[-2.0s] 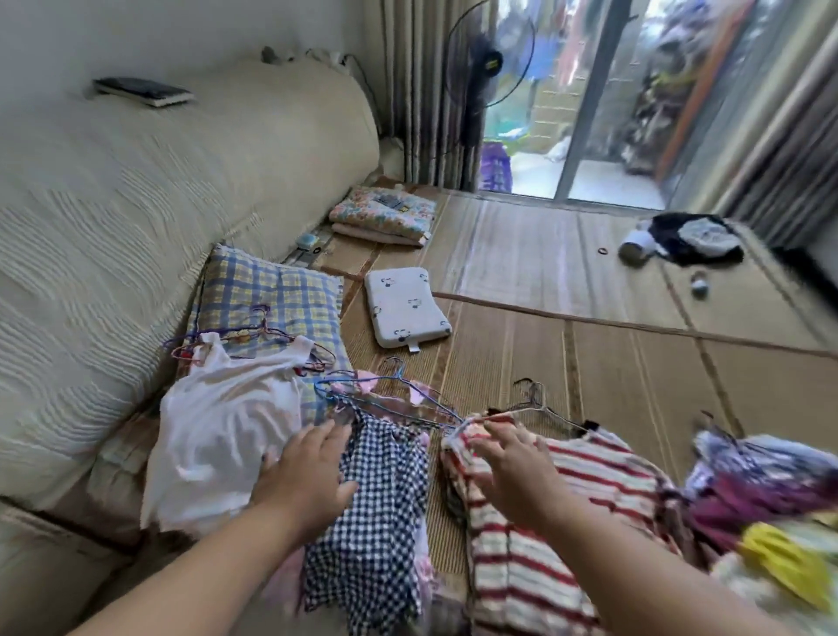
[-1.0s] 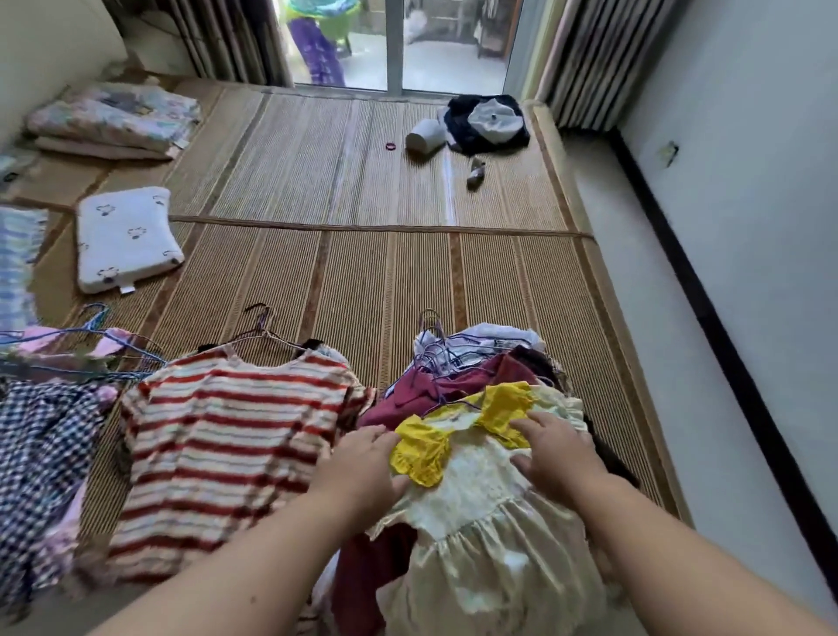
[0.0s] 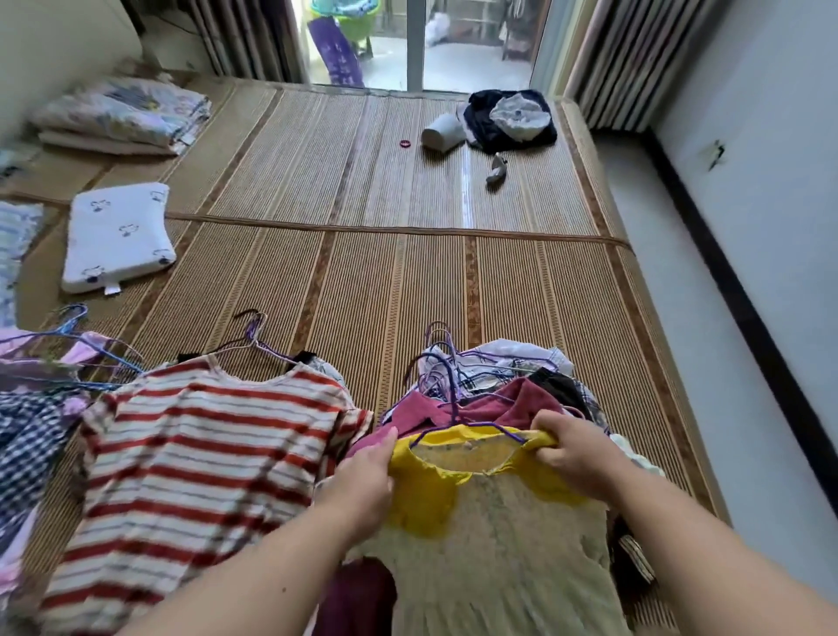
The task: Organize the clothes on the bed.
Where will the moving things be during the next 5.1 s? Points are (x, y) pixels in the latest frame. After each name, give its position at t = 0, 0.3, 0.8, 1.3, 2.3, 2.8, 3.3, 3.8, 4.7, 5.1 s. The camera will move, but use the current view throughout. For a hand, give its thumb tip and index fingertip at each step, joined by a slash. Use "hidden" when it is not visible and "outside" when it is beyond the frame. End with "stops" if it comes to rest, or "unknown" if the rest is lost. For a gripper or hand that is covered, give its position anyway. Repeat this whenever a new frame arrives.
pale green dress with yellow collar: (491, 557) (434, 563) (83, 587) outside (86, 468) (82, 448) (40, 425) stops
magenta collared shirt: (439, 413) (439, 413) (439, 413) (439, 413) (439, 413) (439, 413) (439, 413) (439, 413) (439, 413) (486, 486)
left hand: (393, 472)/(399, 429) (257, 466)/(277, 466) outside outside outside outside outside outside/(220, 588) (428, 441)/(416, 405) (427, 441)/(408, 400)
right hand: (539, 453)/(541, 448) (474, 430)/(473, 426) outside outside (42, 338)/(47, 334) (1, 353)/(8, 311) outside/(27, 492) outside/(425, 629) (508, 410)/(520, 373) (509, 397)/(513, 400)

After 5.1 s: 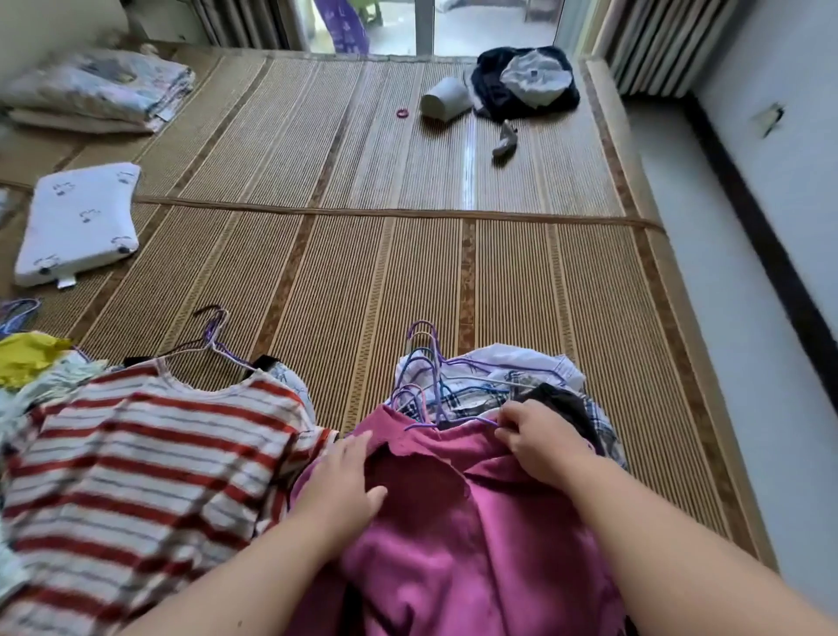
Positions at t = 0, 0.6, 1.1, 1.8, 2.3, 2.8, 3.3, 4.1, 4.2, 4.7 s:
magenta collared shirt: (458, 544) outside hidden hidden hidden hidden hidden hidden hidden hidden
left hand: (385, 483)/(367, 427) (258, 520)/(266, 422) unknown
right hand: (492, 428)/(497, 433) (574, 419)/(630, 431) unknown

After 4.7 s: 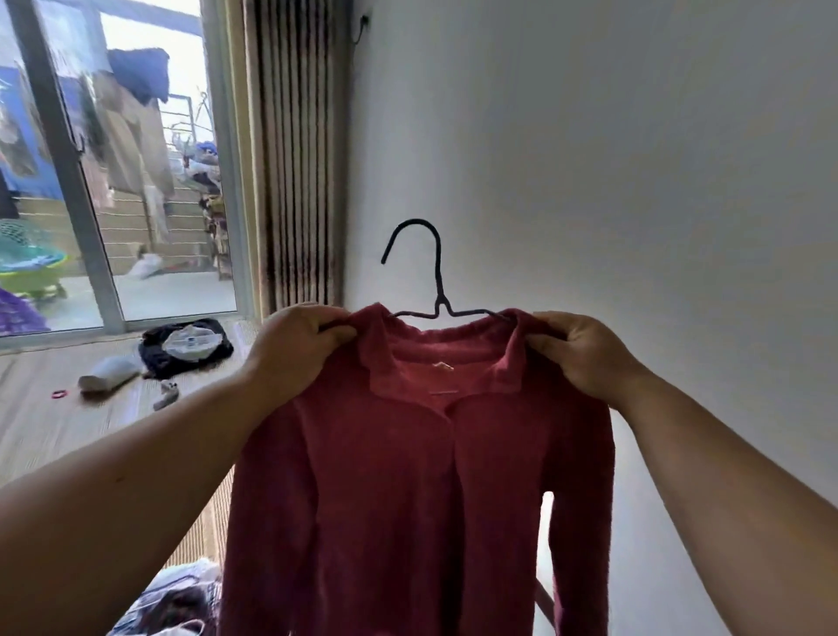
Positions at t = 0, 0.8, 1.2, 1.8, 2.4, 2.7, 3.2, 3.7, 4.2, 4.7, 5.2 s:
magenta collared shirt: (426, 485) (439, 444) (366, 457) (254, 494) (249, 535) (229, 535) (224, 500) stops
left hand: (355, 329)/(373, 323) (412, 358)/(411, 354) (334, 368)/(330, 364) (183, 410)/(175, 409) (145, 472)/(127, 478) (152, 469)/(116, 478) (183, 544)/(127, 558) outside outside outside outside
right hand: (521, 335)/(507, 326) (477, 300)/(469, 299) (382, 303)/(372, 302) (225, 344)/(214, 344) (174, 416)/(161, 423) (176, 421)/(144, 429) (179, 504)/(133, 519) outside outside outside outside

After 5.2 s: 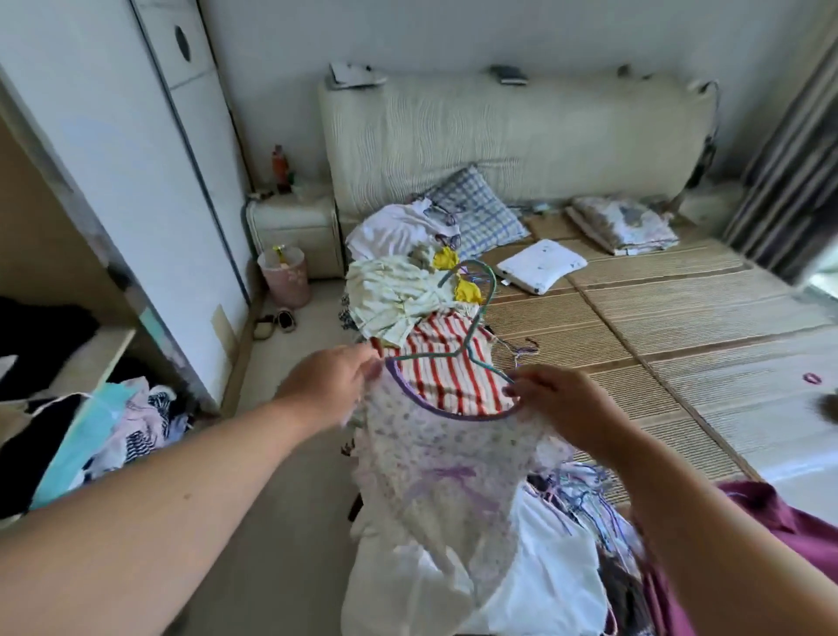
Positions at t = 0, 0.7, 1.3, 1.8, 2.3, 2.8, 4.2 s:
floral dress with purple trim: (439, 492) (209, 379) (329, 255) (359, 234) (402, 264) (415, 300) (419, 296)
left hand: (369, 361)/(372, 373) (157, 253)/(155, 276) (292, 165)/(289, 173) (353, 169)/(349, 170) (413, 205)/(409, 206) (442, 246)/(441, 250) (426, 344)/(461, 342)
right hand: (508, 389)/(503, 384) (300, 274)/(303, 271) (384, 198)/(381, 200) (401, 214)/(398, 212) (447, 245)/(447, 248) (458, 280)/(465, 282) (432, 408)/(464, 412)

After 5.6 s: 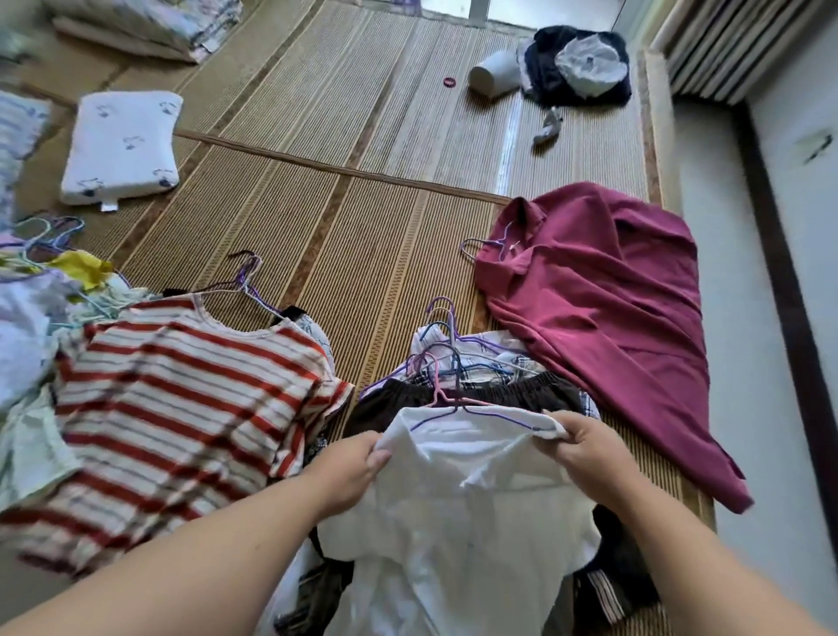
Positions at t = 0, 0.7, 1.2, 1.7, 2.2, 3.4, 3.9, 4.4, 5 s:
white collared shirt: (465, 538) outside outside outside (183, 411) (179, 425) stops
beige tank top: hidden (525, 533) (525, 533) (525, 533) (525, 533) (525, 533) (525, 533) (469, 526) (453, 520)
left hand: (387, 449)/(387, 459) (35, 485)/outside outside outside (119, 286)/(131, 278) outside/(279, 523) (425, 484)/(423, 422) (402, 481)/(391, 424) (260, 365)/(252, 413)
right hand: (528, 439)/(520, 428) (383, 504)/(415, 498) outside (29, 347)/(12, 356) (253, 312)/(258, 316) (338, 632)/(364, 545) (558, 478)/(572, 419) (523, 427)/(513, 424) (672, 354)/(639, 336)

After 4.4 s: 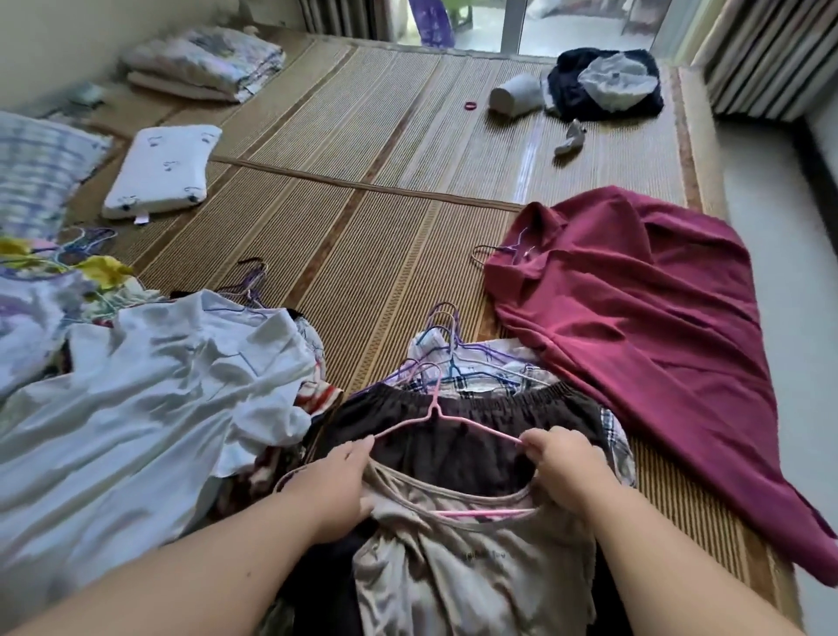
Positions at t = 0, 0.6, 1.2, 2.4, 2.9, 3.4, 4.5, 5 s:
beige tank top: (471, 570) (400, 534) hidden outside outside outside hidden hidden
left hand: (375, 496)/(371, 430) (27, 223)/(17, 290) unknown
right hand: (525, 443)/(515, 440) (614, 206)/(557, 178) unknown

